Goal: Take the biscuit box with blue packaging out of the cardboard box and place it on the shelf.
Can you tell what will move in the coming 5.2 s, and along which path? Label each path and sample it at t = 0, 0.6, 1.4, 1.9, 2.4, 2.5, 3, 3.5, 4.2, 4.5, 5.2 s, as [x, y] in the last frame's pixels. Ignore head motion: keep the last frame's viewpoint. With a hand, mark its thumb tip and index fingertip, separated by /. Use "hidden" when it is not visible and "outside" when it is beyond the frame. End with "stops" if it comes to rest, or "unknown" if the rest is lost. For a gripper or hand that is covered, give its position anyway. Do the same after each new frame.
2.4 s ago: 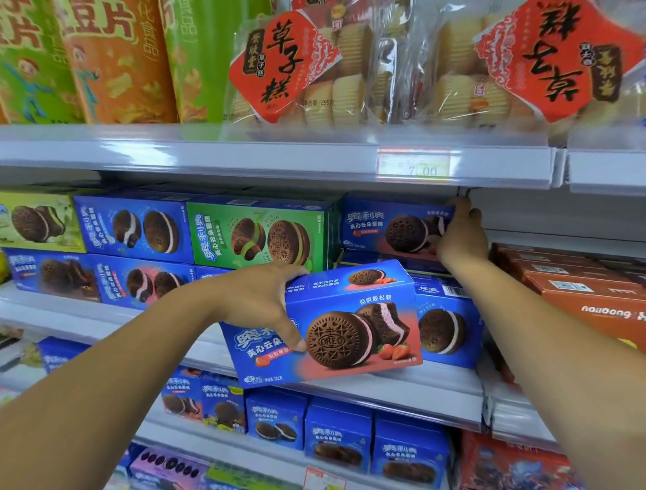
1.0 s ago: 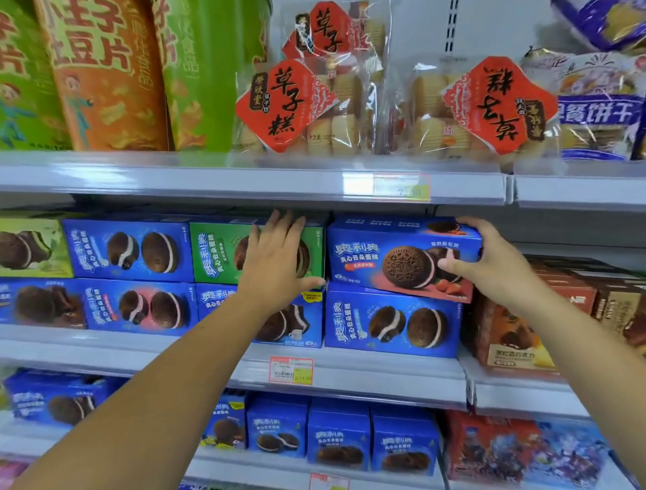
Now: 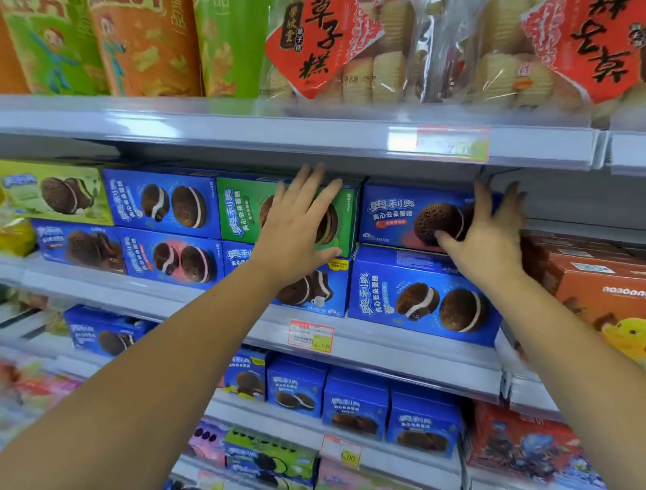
blue and pink strawberry Oreo box: [424, 217] hidden hidden hidden hidden hidden [364, 229] hidden hidden hidden hidden
blue Oreo biscuit box: hidden outside outside outside [144, 486] [155, 460] [243, 352] [441, 240] [430, 228] [426, 232] hidden
left hand: [341, 254]/[336, 182] outside outside outside outside/[133, 480] outside/[150, 447] [274, 336]/[269, 260] [364, 252]/[344, 187] [357, 261]/[348, 196] [350, 265]/[345, 201] outside
right hand: [437, 232]/[479, 180] outside outside outside outside/[235, 454] [245, 489]/[259, 440] [398, 370]/[430, 342] [506, 271]/[535, 247] [467, 250]/[530, 225] [467, 257]/[535, 229] outside

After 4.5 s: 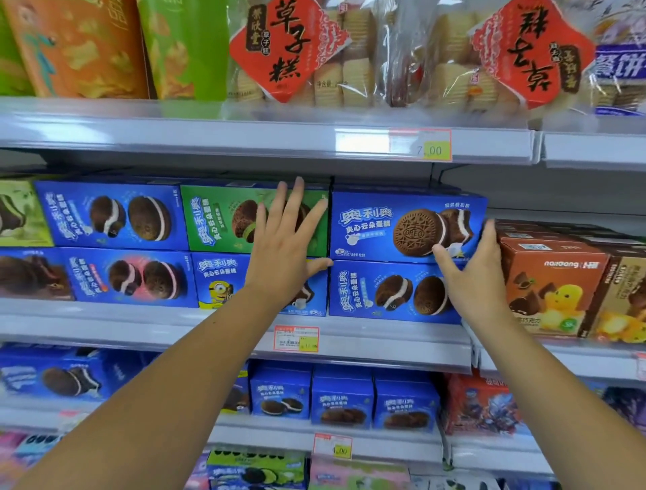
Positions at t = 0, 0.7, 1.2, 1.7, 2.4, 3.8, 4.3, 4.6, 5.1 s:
yellow and blue Oreo box: outside outside outside outside outside outside [21, 385] [40, 375] [64, 366]
left hand: [329, 264]/[320, 202] outside outside outside outside outside outside outside/[0, 346] [13, 378]/[24, 349]
right hand: [436, 246]/[487, 216] outside outside outside outside outside/[16, 404] [33, 398]/[48, 358] [49, 386]/[79, 341] [76, 386]/[114, 357]

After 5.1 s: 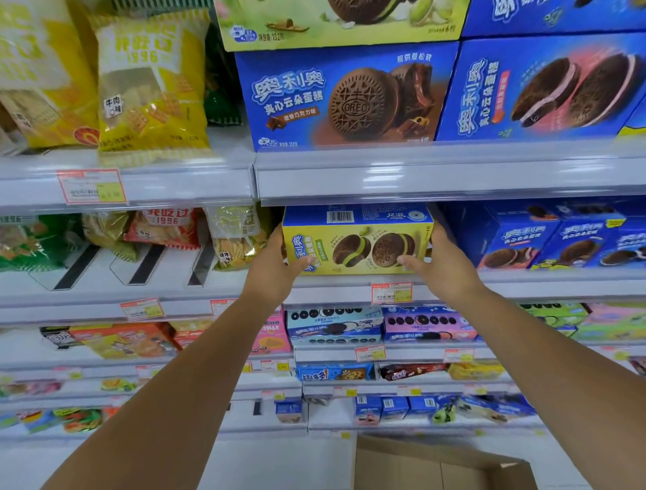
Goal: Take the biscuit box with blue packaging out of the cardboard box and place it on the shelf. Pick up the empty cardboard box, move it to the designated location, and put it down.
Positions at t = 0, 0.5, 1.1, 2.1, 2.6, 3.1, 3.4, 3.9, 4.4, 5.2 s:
open brown cardboard box: [442, 469] [442, 469] [442, 469] outside outside outside outside outside outside hidden
left hand: [312, 256]/[294, 226] [305, 273]/[300, 248] [398, 419]/[385, 381] outside/[351, 474] outside outside outside outside unknown
right hand: [399, 257]/[418, 224] [398, 270]/[412, 236] [532, 395]/[533, 366] outside outside outside outside outside outside unknown

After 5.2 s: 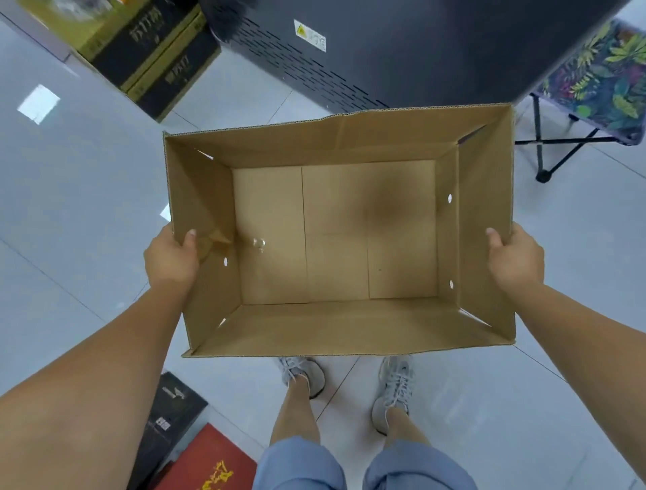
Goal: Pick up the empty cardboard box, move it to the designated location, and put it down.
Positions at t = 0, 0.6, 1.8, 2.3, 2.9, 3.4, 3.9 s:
open brown cardboard box: [341, 232] [244, 161] [179, 68] [194, 66] [212, 74] [220, 81] [220, 81]
left hand: [189, 228]/[187, 233] [104, 151]/[108, 156] [87, 11]/[97, 17] [130, 16]/[134, 17] [149, 31]/[151, 31] [163, 31]/[165, 34] [162, 31]/[163, 31]
right hand: [496, 227]/[492, 231] [376, 157]/[382, 166] [268, 105]/[281, 120] [257, 110]/[267, 119] [271, 113]/[278, 120] [278, 120]/[285, 129] [280, 121]/[288, 130]

